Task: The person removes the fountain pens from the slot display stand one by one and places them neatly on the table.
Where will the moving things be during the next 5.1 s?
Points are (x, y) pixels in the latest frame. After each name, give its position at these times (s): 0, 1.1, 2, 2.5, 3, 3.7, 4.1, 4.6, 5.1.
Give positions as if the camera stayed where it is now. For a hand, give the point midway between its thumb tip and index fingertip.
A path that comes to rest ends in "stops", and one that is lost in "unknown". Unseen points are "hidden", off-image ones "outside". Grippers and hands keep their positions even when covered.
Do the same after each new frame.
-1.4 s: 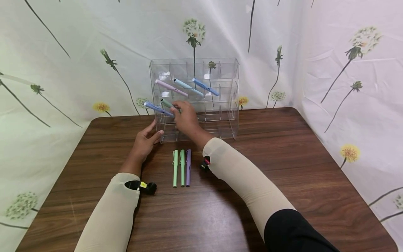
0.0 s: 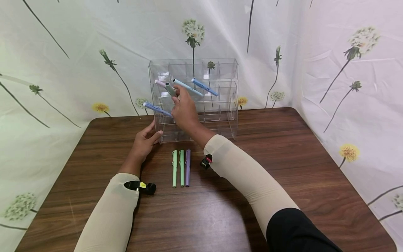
gray-green fountain pen: (174, 94) (183, 116) (192, 142) (195, 154) (194, 161) (194, 165) stops
right hand: (165, 92) (172, 104) (180, 130) (185, 143) (184, 149) (183, 153) stops

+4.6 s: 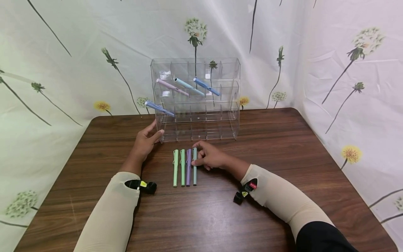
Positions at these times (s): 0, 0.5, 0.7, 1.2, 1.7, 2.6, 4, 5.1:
right hand: (184, 155) (184, 155) (184, 154) (185, 152) (181, 146) (164, 122) (153, 109) (149, 109)

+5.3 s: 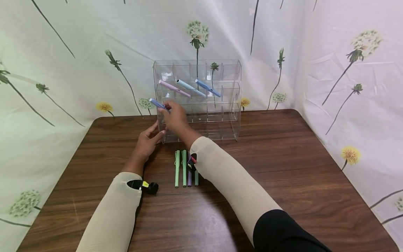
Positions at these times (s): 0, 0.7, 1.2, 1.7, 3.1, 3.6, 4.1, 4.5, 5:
periwinkle fountain pen: (162, 108) (161, 103) (158, 98) (159, 94) (187, 142) (200, 152) (204, 161) (205, 164) (203, 166)
right hand: (152, 109) (151, 103) (148, 100) (151, 98) (174, 127) (187, 140) (192, 149) (192, 153) (191, 154)

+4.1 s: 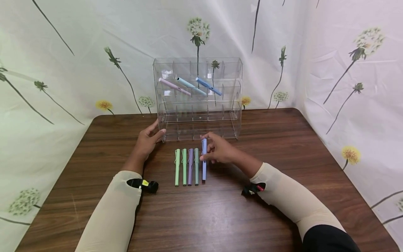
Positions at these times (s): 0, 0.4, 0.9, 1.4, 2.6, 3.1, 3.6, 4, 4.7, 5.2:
right hand: (192, 148) (192, 151) (192, 153) (191, 154) (191, 154) (191, 154) (194, 146) (200, 127) (204, 91) (199, 85)

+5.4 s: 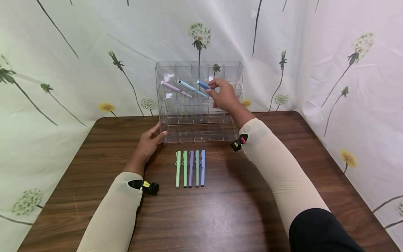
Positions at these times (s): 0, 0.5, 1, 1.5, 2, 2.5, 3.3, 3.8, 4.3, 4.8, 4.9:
blue fountain pen: (210, 88) (210, 89) (210, 82) (210, 71) (206, 85) (207, 116) (210, 148) (209, 160) (209, 165) stops
right hand: (199, 88) (198, 87) (199, 81) (199, 72) (196, 85) (195, 104) (200, 136) (199, 148) (198, 154) stops

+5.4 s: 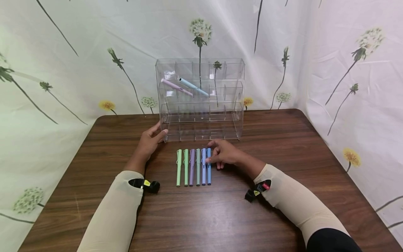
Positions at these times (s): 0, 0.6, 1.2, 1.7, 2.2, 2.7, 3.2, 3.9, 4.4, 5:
pale sky-blue fountain pen: (194, 87) (194, 87) (194, 87) (194, 87) (194, 87) (193, 87) (192, 86) (195, 77) (197, 61) (204, 81)
right hand: (199, 152) (197, 143) (195, 121) (195, 99) (189, 87) (184, 85) (180, 85) (184, 76) (185, 60) (200, 64)

